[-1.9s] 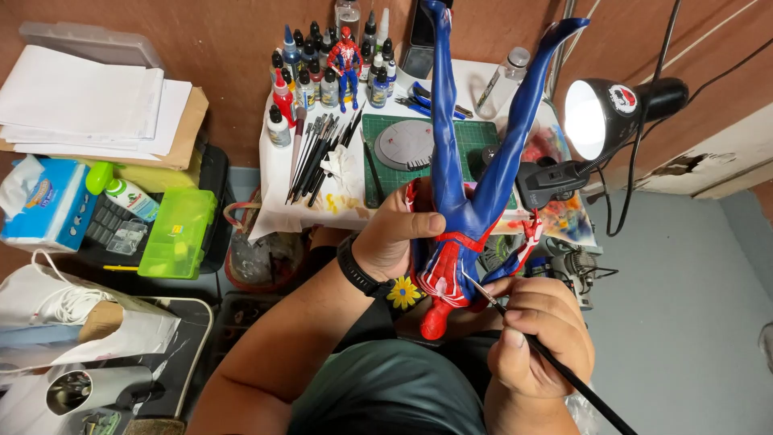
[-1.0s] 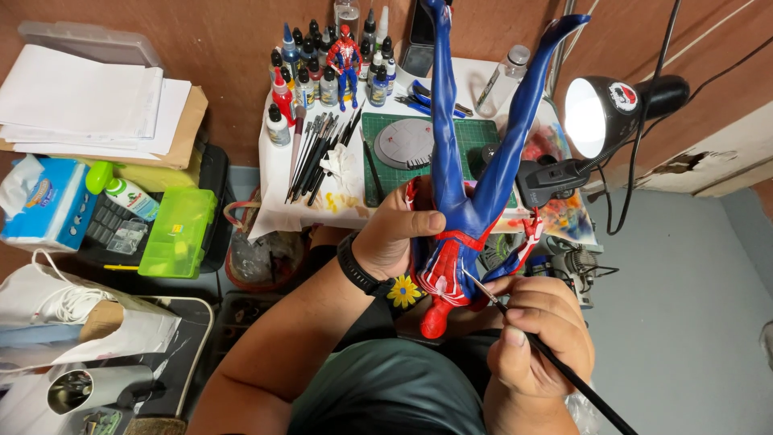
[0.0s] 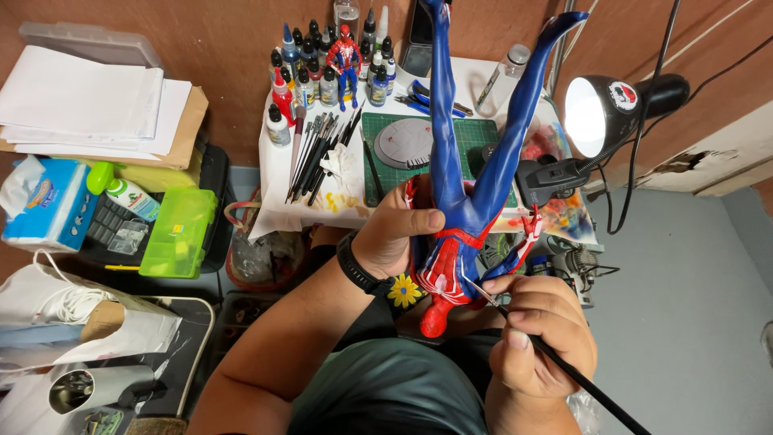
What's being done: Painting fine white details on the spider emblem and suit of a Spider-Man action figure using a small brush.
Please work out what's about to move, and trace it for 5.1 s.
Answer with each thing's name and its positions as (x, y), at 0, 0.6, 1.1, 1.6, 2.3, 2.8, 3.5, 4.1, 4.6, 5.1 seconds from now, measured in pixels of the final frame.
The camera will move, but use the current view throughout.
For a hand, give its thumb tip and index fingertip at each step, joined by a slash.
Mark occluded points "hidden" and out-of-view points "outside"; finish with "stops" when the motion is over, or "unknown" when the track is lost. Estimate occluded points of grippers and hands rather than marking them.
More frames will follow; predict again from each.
left hand: (443, 221)/(468, 192) (445, 220)/(468, 192) (445, 220)/(469, 189) (443, 220)/(469, 188) (444, 207)/(467, 191) stops

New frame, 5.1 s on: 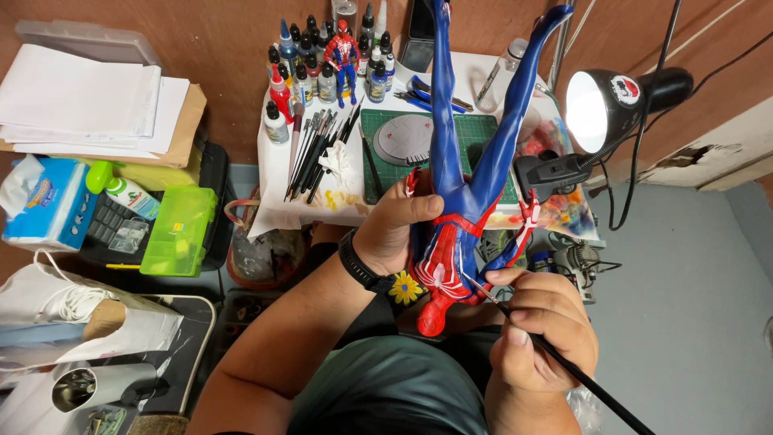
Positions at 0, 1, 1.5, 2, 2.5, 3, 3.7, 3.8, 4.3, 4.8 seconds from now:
large Spider-Man figure: (463, 202) (462, 202) (463, 202) (464, 201) (453, 216) (447, 212) stops
fine paintbrush with long black handle: (556, 354) (555, 356) (559, 355) (570, 358) (547, 368) (572, 359) (566, 357) (566, 357) (563, 356) (555, 351)
left hand: (442, 205)/(465, 185) (442, 205)/(464, 184) (443, 204)/(465, 184) (444, 204)/(466, 183) (429, 219)/(462, 189) (422, 218)/(444, 177) (422, 232)/(442, 181) stops
right hand: (516, 325)/(515, 321) (513, 325)/(513, 319) (515, 324)/(515, 317) (523, 326)/(522, 321) (515, 348)/(509, 345) (532, 335)/(534, 327) (528, 330)/(526, 325) (528, 330)/(528, 325) (526, 328)/(523, 321) (519, 323)/(516, 318)

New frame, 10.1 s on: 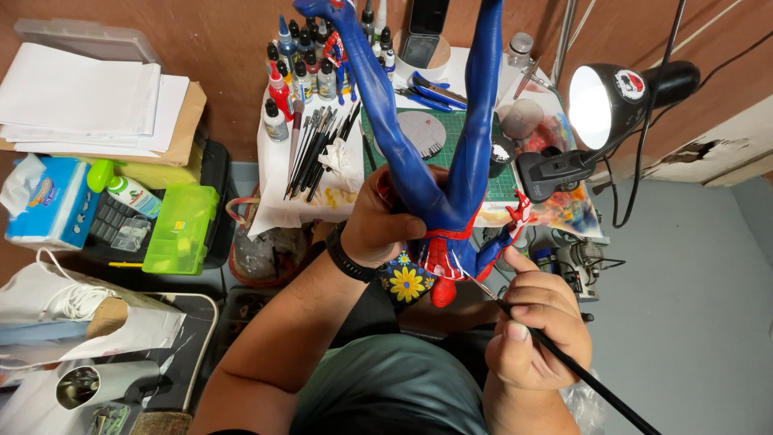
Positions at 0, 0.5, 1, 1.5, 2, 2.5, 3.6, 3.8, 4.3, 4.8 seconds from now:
large Spider-Man figure: (447, 216) (447, 216) (449, 215) (449, 216) (450, 214) (449, 215) (391, 166) (394, 170) (414, 194) (411, 210)
fine paintbrush with long black handle: (560, 354) (562, 354) (564, 355) (569, 357) (568, 356) (568, 357) (550, 160) (564, 171) (538, 322) (520, 337)
left hand: (421, 229)/(442, 177) (423, 230)/(443, 177) (424, 229)/(443, 176) (425, 229)/(446, 175) (424, 228)/(446, 177) (423, 227)/(444, 175) (381, 183)/(390, 143) (381, 185)/(391, 144) (385, 210)/(407, 164) (392, 238)/(438, 192)
right hand: (519, 321)/(518, 317) (519, 320)/(519, 317) (521, 320)/(519, 316) (524, 322)/(521, 318) (526, 324)/(522, 318) (521, 322)/(517, 318) (526, 154)/(524, 153) (541, 158)/(541, 156) (514, 316)/(518, 311) (513, 337)/(518, 335)

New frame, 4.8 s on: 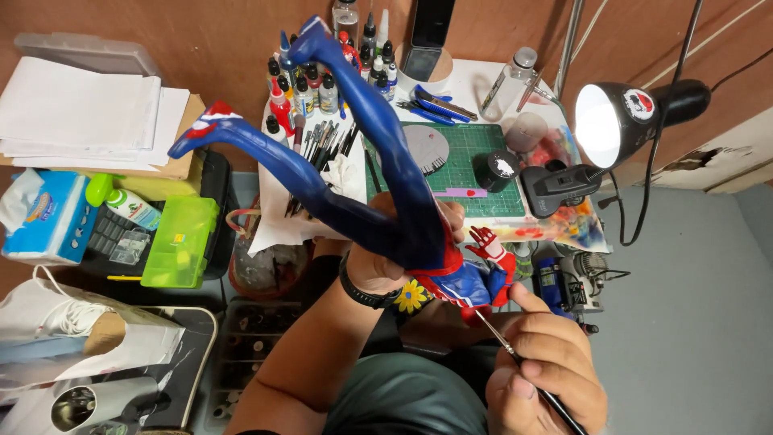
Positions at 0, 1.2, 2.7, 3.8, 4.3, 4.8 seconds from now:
large Spider-Man figure: (418, 243) (430, 252) stops
left hand: (397, 274)/(445, 223) (410, 290)/(451, 244) stops
right hand: (527, 379)/(532, 374) (528, 367)/(530, 361) (528, 373)/(530, 367) (525, 367)/(527, 359) stops

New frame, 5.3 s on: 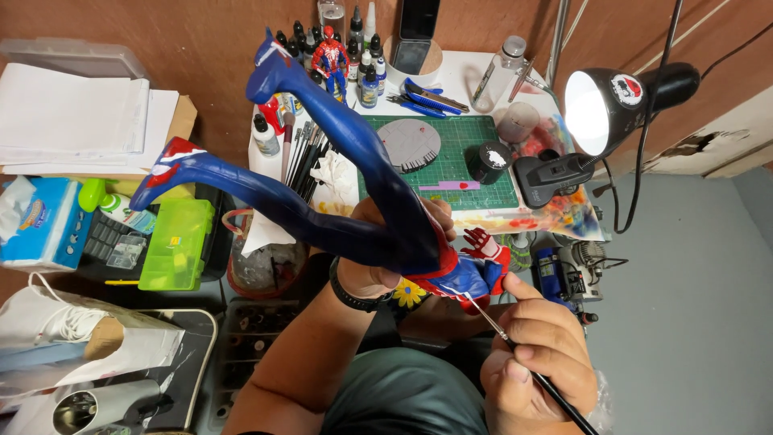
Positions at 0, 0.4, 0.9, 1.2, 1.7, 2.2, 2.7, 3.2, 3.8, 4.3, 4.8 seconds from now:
large Spider-Man figure: (414, 247) (418, 236) (430, 235) stops
fine paintbrush with long black handle: (533, 369) (555, 368) (560, 370) (552, 368) (543, 367) stops
left hand: (394, 283)/(433, 239) (395, 265)/(440, 216) (403, 262)/(425, 209) stops
right hand: (524, 366)/(524, 356) (535, 359)/(537, 349) (529, 357)/(527, 343) (520, 344)/(514, 337) (510, 338)/(505, 331) stops

